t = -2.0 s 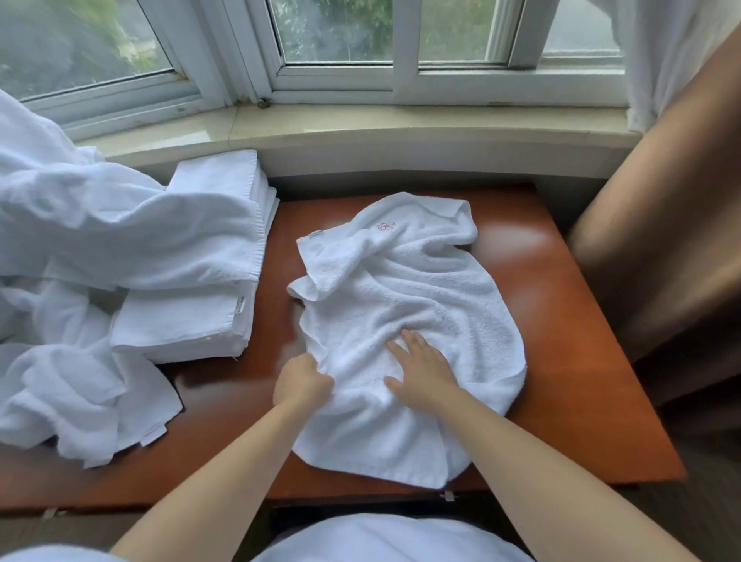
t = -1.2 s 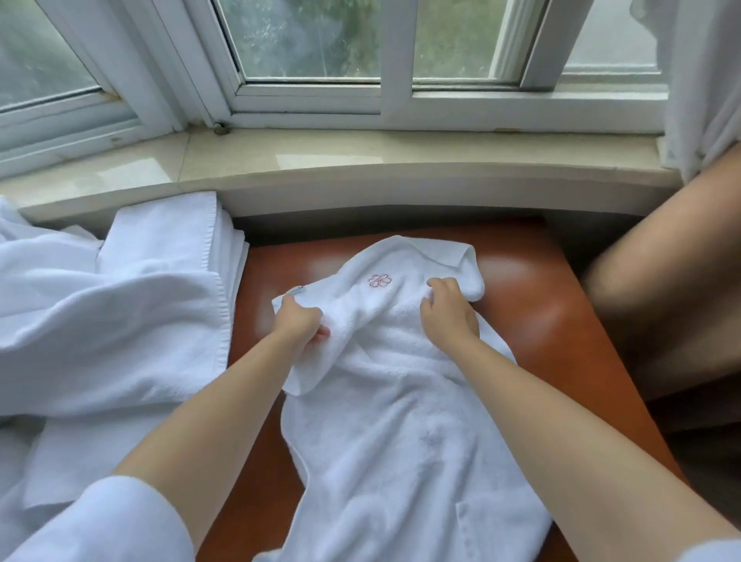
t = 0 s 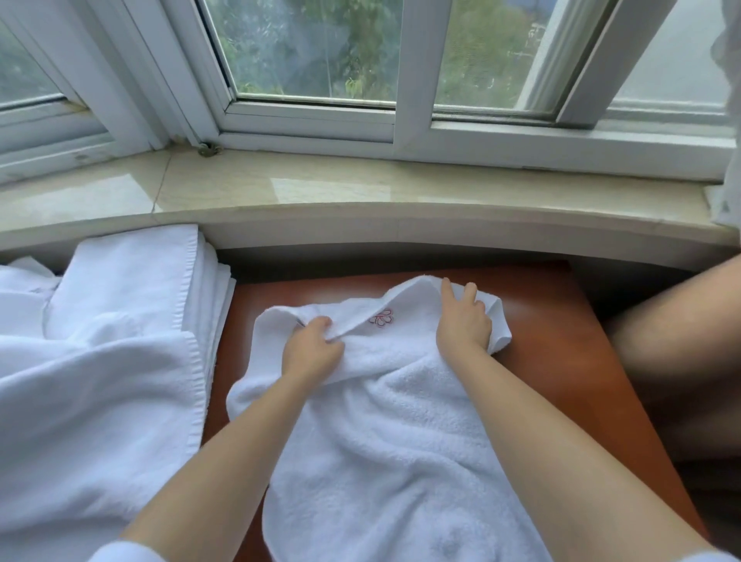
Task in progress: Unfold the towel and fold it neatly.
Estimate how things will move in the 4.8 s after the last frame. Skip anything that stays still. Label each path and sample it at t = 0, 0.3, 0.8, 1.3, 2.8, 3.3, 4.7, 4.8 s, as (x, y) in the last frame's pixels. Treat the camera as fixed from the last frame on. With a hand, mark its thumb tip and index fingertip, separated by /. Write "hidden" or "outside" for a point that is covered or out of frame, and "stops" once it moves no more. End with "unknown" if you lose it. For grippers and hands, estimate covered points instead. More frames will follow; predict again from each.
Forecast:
white towel with red flower logo: (388, 423) (387, 422) (385, 381) outside (373, 463) (371, 415) (386, 471) (387, 476)
left hand: (332, 342)/(329, 322) (340, 351)/(326, 315) (302, 247)/(281, 207) (271, 522)/(239, 471) (306, 532)/(298, 487) (311, 475)/(300, 438) outside outside
right hand: (458, 320)/(451, 275) (440, 317)/(433, 299) (477, 233)/(476, 200) (504, 512)/(500, 518) (415, 513)/(450, 470) (414, 458)/(442, 420) outside outside/(546, 553)

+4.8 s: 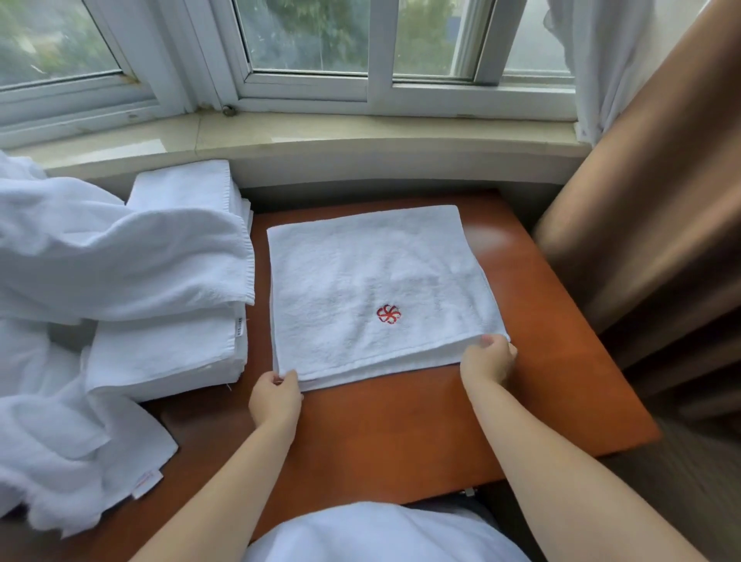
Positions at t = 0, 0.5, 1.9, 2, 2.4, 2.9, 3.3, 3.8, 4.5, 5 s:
white towel with red flower logo: (380, 295) (377, 295) (377, 308) (377, 307) (379, 306) (379, 304) (373, 309) (372, 312) (376, 309) (391, 303)
left hand: (286, 372)/(290, 379) (294, 361)/(280, 371) (280, 387)/(277, 399) (280, 388)/(270, 390) (272, 385)/(267, 385) (288, 357)/(295, 318) (295, 308)/(268, 305) (297, 306)/(302, 306) (300, 296)/(295, 303) (275, 249)/(281, 257)
right hand: (484, 352)/(486, 336) (481, 340)/(500, 328) (475, 364)/(479, 354) (480, 368)/(487, 349) (442, 357)/(442, 338) (429, 335)/(426, 321) (447, 297)/(453, 289) (458, 284)/(472, 272) (463, 267)/(469, 269) (519, 268)/(546, 263)

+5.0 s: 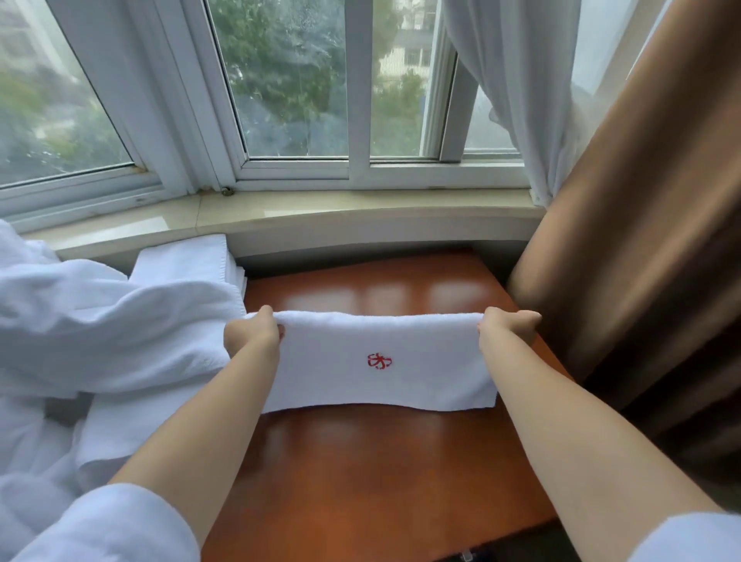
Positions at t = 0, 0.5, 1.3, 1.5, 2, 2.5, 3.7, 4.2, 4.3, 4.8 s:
white towel with red flower logo: (376, 359) (378, 391) (359, 377) (356, 372) (361, 378) (370, 415) (364, 377) (362, 369) (361, 371) (359, 375)
left hand: (267, 314)/(272, 321) (261, 340)/(274, 323) (285, 406)/(282, 409) (298, 358)/(271, 376) (296, 410)/(297, 421) (304, 430)/(304, 435) (323, 342)/(315, 335) (325, 417)/(324, 408) (321, 424)/(325, 412) (320, 436)/(327, 426)
right hand: (493, 320)/(517, 313) (502, 341)/(528, 326) (367, 256)/(374, 229) (391, 323)/(402, 306) (391, 347)/(404, 354) (409, 384)/(426, 380) (390, 325)/(402, 320) (405, 397)/(415, 401) (409, 397)/(413, 405) (392, 399)/(389, 409)

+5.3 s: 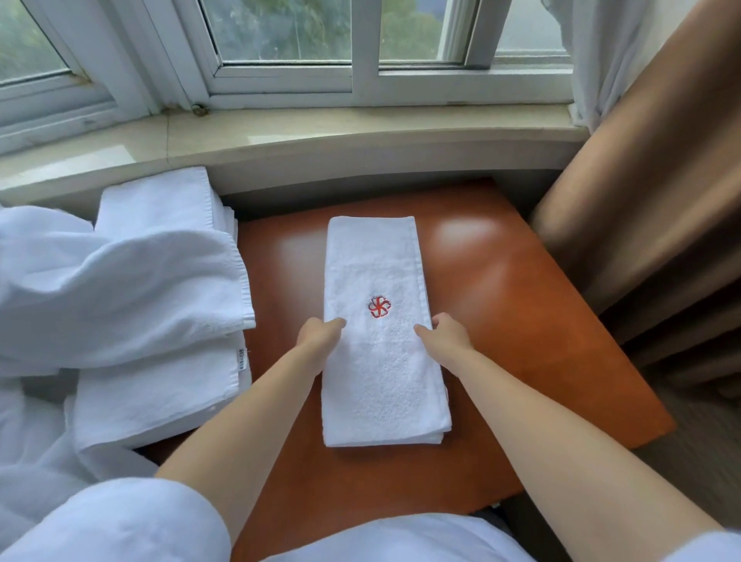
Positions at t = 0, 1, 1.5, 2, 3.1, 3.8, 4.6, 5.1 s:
white towel with red flower logo: (380, 329) (385, 344) (373, 346) (324, 333) (263, 331) (239, 335) (147, 326) (165, 288)
second white towel with red flower logo: (133, 295) (133, 295) (133, 295) (114, 284) (102, 344) (87, 415) (124, 438) (124, 438)
left hand: (341, 321)/(336, 333) (333, 268)/(360, 256) (299, 279)/(312, 259) (173, 308)/(179, 273) (22, 371)/(41, 363) (4, 355)/(24, 352) outside/(48, 261) (50, 210)/(44, 193)
right hand: (416, 324)/(428, 330) (367, 242)/(384, 239) (348, 252)/(355, 269) (278, 262)/(285, 272) (198, 256)/(207, 270) (150, 260)/(165, 274) (89, 236)/(65, 232) (127, 188)/(137, 140)

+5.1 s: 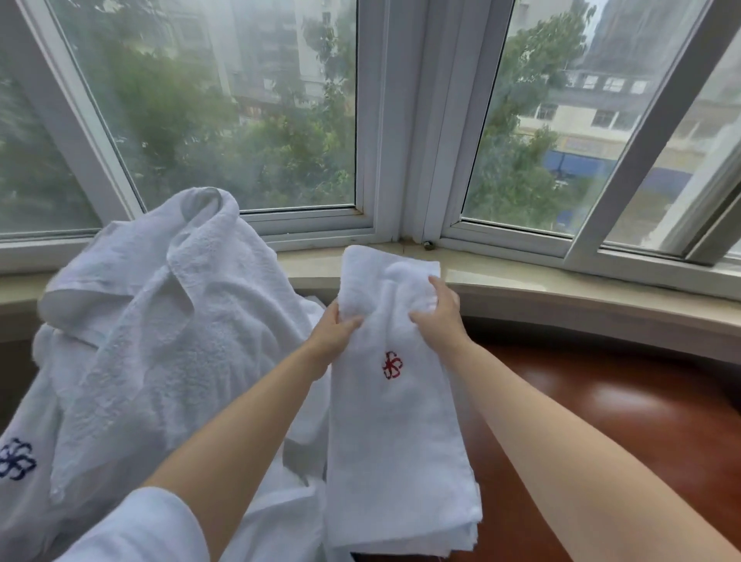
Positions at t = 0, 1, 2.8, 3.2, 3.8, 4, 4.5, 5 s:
white towel with red flower logo: (396, 394) (399, 394) (421, 400) stops
second white towel with red flower logo: (278, 510) (278, 510) (335, 409) (421, 425) (505, 457) (500, 430) (496, 438) (503, 472)
left hand: (363, 316)/(359, 301) (362, 421)/(356, 385) (364, 384)/(370, 350) (492, 388)/(465, 403) (583, 408)/(576, 416) (545, 439)/(543, 419) (557, 558)/(503, 508) outside
right hand: (417, 313)/(429, 278) (427, 410)/(437, 396) (406, 397)/(377, 403) (530, 438)/(580, 434) (661, 378)/(667, 382) (660, 400)/(650, 413) outside/(625, 557) outside

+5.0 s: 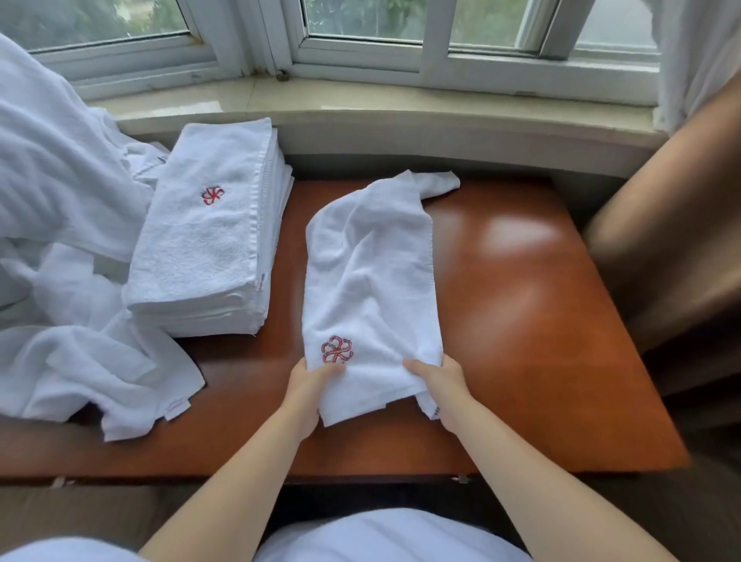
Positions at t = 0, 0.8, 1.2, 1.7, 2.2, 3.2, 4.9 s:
second white towel with red flower logo: (373, 295) (395, 308) (410, 304) (408, 272) (377, 254) (411, 252) (420, 189)
left hand: (345, 368)/(340, 353) (347, 374)/(363, 355) (323, 328)/(357, 320) (299, 269)/(306, 259) (339, 299)/(302, 316) (363, 322)/(367, 301) (343, 82)/(366, 73)
right hand: (402, 361)/(412, 354) (454, 360)/(442, 339) (492, 311)/(484, 305) (498, 285)/(485, 277) (456, 254)/(481, 248) (488, 263)/(505, 256) (552, 91)/(544, 75)

